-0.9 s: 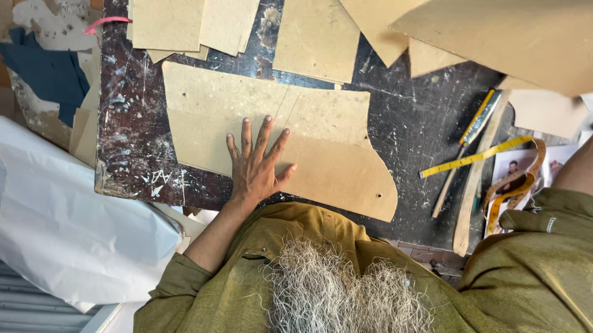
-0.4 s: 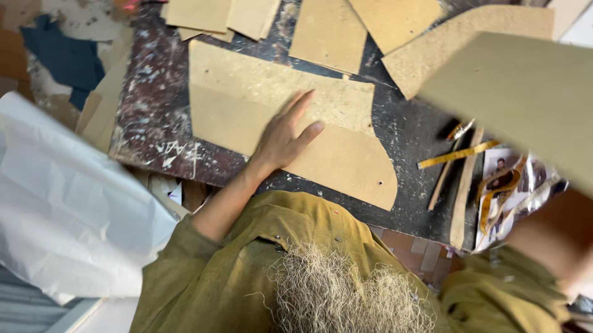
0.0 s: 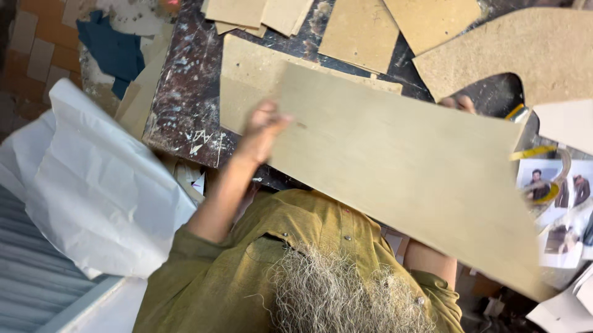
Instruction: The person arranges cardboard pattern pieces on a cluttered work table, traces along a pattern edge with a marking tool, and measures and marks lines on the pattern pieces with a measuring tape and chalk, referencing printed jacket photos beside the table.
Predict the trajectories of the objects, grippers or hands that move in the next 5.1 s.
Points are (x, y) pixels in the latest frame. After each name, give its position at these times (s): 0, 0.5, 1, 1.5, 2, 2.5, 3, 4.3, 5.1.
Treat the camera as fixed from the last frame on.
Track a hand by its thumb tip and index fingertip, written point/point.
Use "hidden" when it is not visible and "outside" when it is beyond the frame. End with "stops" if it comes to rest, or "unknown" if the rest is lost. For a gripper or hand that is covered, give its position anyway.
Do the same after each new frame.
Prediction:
plain thick cardboard sleeve pattern: (403, 166) (308, 119) (310, 119) (312, 118) (316, 118) (326, 123) (324, 123) (325, 120) (329, 123)
left hand: (287, 117)/(285, 98) (224, 89)/(219, 68) (223, 90)/(214, 71) (222, 87)/(214, 69) (205, 67)/(209, 48) (216, 45)/(226, 27) (218, 37)/(227, 20) (217, 49)/(234, 38) (219, 53)/(235, 36)
right hand: (486, 117)/(461, 110) (402, 199)/(416, 180) (400, 206)/(418, 189) (399, 204)/(420, 187) (401, 209)/(425, 189) (398, 207)/(421, 193) (399, 209)/(419, 196) (401, 210)/(420, 193) (397, 215)/(417, 203)

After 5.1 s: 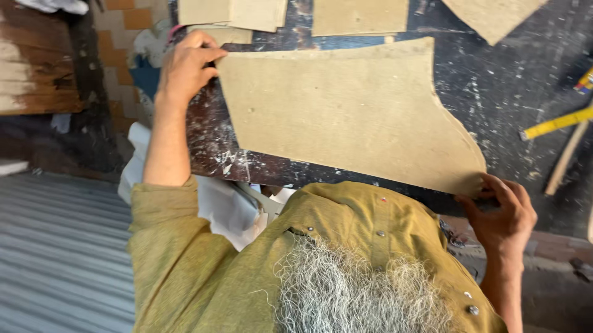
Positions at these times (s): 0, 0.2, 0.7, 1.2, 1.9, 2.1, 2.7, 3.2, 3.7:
plain thick cardboard sleeve pattern: (345, 111) (345, 113) (348, 111) (374, 89) (423, 7) stops
creased two-tone cardboard sleeve pattern: hidden hidden hidden (344, 165) (328, 110) (324, 103) (314, 104) (329, 110) (336, 112)
left hand: (218, 74)/(225, 52) (217, 73)/(223, 52) (241, 128)/(233, 120) (229, 118)/(225, 101) (259, 125)/(233, 122) (268, 122)/(249, 121) (261, 125)/(229, 120) (281, 127)/(242, 108) (296, 132)/(249, 105)
right hand: (459, 195)/(484, 178) (462, 197)/(486, 179) (461, 196)/(487, 177) (531, 177)/(557, 168) (425, 134)/(436, 126) (415, 136)/(425, 130) (414, 136)/(423, 125) (481, 135)/(493, 106) (469, 157)/(481, 150)

